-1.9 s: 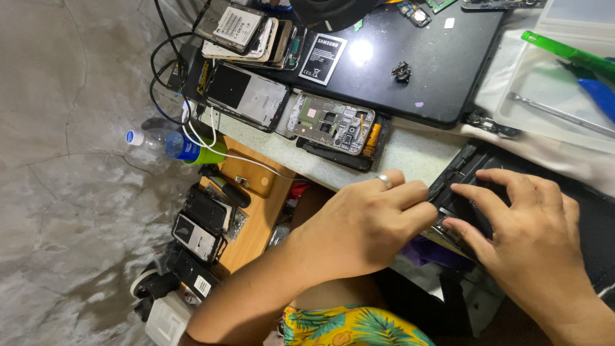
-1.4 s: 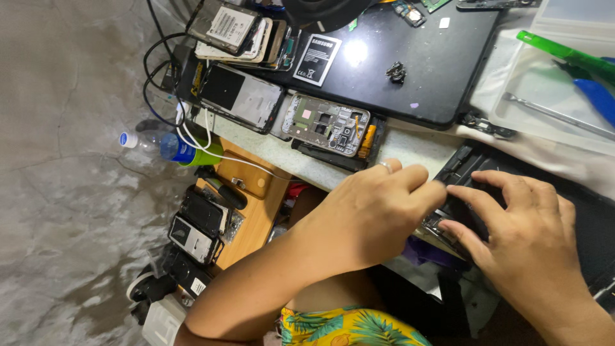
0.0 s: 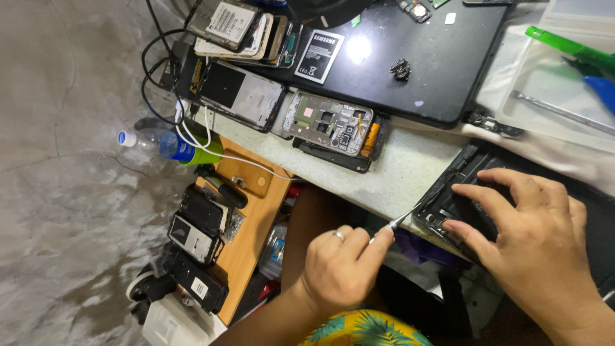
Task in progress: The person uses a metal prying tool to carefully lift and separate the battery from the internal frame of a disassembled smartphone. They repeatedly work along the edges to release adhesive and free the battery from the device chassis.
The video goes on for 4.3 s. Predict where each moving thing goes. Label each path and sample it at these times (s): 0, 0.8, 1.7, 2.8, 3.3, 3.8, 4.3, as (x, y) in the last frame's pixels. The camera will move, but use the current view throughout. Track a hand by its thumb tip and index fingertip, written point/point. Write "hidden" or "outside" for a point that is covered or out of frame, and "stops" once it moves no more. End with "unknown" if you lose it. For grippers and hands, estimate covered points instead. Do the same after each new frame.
red-capped precision screwdriver: (392, 226) (399, 227) (390, 221) (558, 45) (561, 51) stops
thin metal prying tool: (567, 113) (567, 113) (567, 113) hidden hidden (381, 238) (393, 248)
left hand: (378, 248)/(387, 226) (392, 253)/(394, 233) (386, 228)/(379, 228) (589, 93)/(575, 92) (488, 129)/(475, 65) (402, 229)/(400, 221) (409, 232)/(408, 228)
right hand: (452, 229)/(464, 190) (455, 228)/(466, 193) (452, 224)/(465, 189) (455, 223)/(465, 185) (451, 224)/(460, 187) (437, 229)/(449, 179) (439, 231)/(448, 185)

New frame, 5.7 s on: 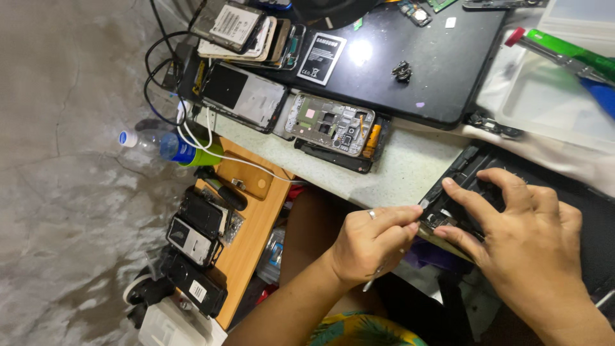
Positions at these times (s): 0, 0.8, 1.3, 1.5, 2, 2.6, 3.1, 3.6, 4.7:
thin metal prying tool: (393, 248) (392, 255) (397, 246) (394, 250) (388, 253) (393, 264) (408, 266) (422, 267) (401, 254)
left hand: (417, 225)/(413, 225) (415, 233)/(409, 232) (413, 231)/(410, 229) (415, 229)/(411, 229) (419, 227)/(410, 227) (418, 239)/(414, 234) (423, 239)/(421, 233) (433, 233)/(421, 249) (417, 233)/(413, 231)

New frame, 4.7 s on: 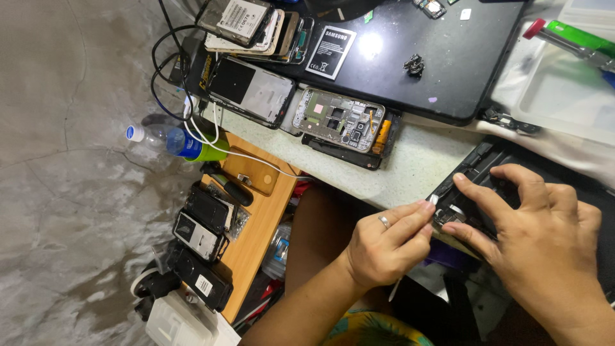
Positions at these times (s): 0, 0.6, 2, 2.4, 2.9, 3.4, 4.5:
thin metal prying tool: (411, 250) (403, 240) (410, 241) (414, 244) (405, 245) (413, 241) (406, 235)
left hand: (428, 229)/(425, 227) (420, 224)/(422, 217) (432, 221)/(435, 213) (439, 213)/(435, 214) (437, 207)/(428, 212) (437, 217)/(432, 216) (432, 210)/(428, 209)

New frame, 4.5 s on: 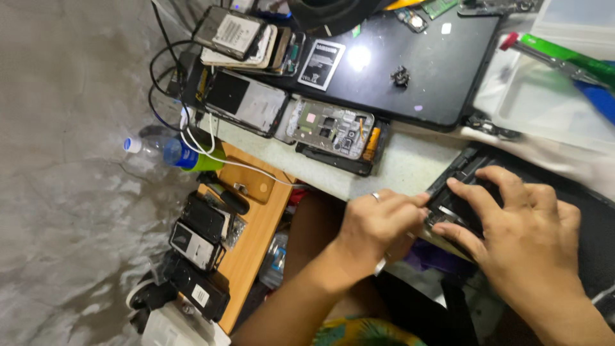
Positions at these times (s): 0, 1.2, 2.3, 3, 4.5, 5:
red-capped precision screwdriver: (552, 62) hidden (397, 183) (424, 187) hidden hidden
opened black tablet chassis with battery: (545, 237) (545, 237) (530, 238) stops
left hand: (422, 214)/(419, 213) outside (382, 198)/(400, 186) (405, 201)/(422, 194) (455, 182)/(463, 173) (446, 181)/(463, 160)
right hand: (442, 226)/(460, 184) (450, 222)/(461, 181) (436, 238)/(442, 193) (434, 241)/(443, 192) (438, 239)/(454, 207) (439, 237)/(450, 198)

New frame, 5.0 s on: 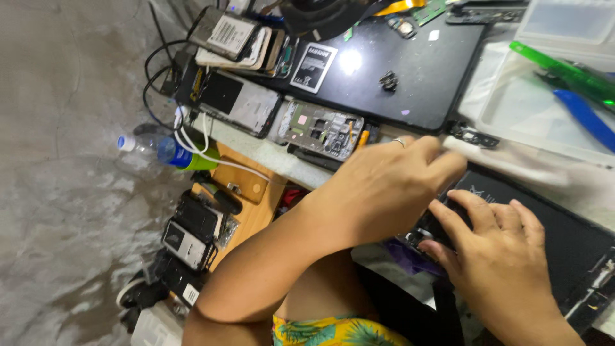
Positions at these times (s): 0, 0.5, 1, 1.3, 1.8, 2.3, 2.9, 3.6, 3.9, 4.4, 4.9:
red-capped precision screwdriver: hidden hidden hidden hidden hidden hidden hidden (375, 201) (375, 199) (319, 201) (347, 196)
left hand: (432, 189)/(448, 170) (431, 192)/(449, 179) (432, 195)/(451, 176) (428, 183)/(434, 172) (416, 182)/(411, 173) (418, 179)/(416, 176) (430, 186)/(431, 177) (383, 198)/(373, 193) (387, 194)/(374, 188) (323, 191)/(310, 192) (344, 204)/(343, 192)
right hand: (427, 244)/(438, 205) (426, 245)/(439, 205) (425, 245)/(439, 206) (426, 247)/(435, 202) (435, 238)/(439, 202) (436, 236)/(439, 202) (437, 238)/(442, 205) (439, 203)/(436, 171) (420, 204)/(424, 185) (394, 84)/(394, 79) (427, 236)/(440, 175)

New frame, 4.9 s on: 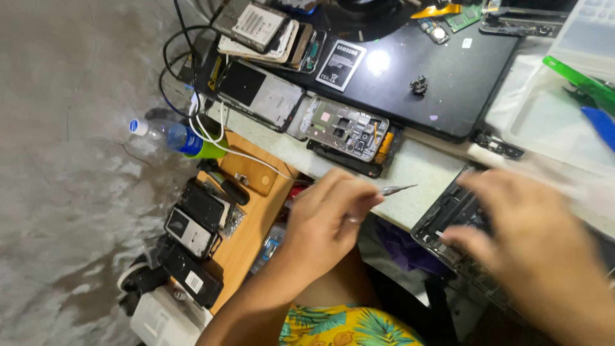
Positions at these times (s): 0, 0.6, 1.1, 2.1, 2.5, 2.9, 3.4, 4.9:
red-capped precision screwdriver: (377, 193) (419, 201) hidden hidden hidden hidden hidden hidden
left hand: (372, 201)/(374, 189) (394, 216)/(417, 208) (408, 217)/(426, 211) (407, 222)/(417, 221) (457, 239)/(455, 222) (464, 212)/(460, 203) (458, 203)/(452, 191) (477, 199)/(481, 193)
right hand: (446, 238)/(465, 179) (433, 244)/(463, 183) (434, 243)/(464, 183) (435, 244)/(465, 183) (451, 246)/(475, 192) (445, 246)/(479, 191) (439, 243)/(478, 186) (449, 213)/(462, 204)

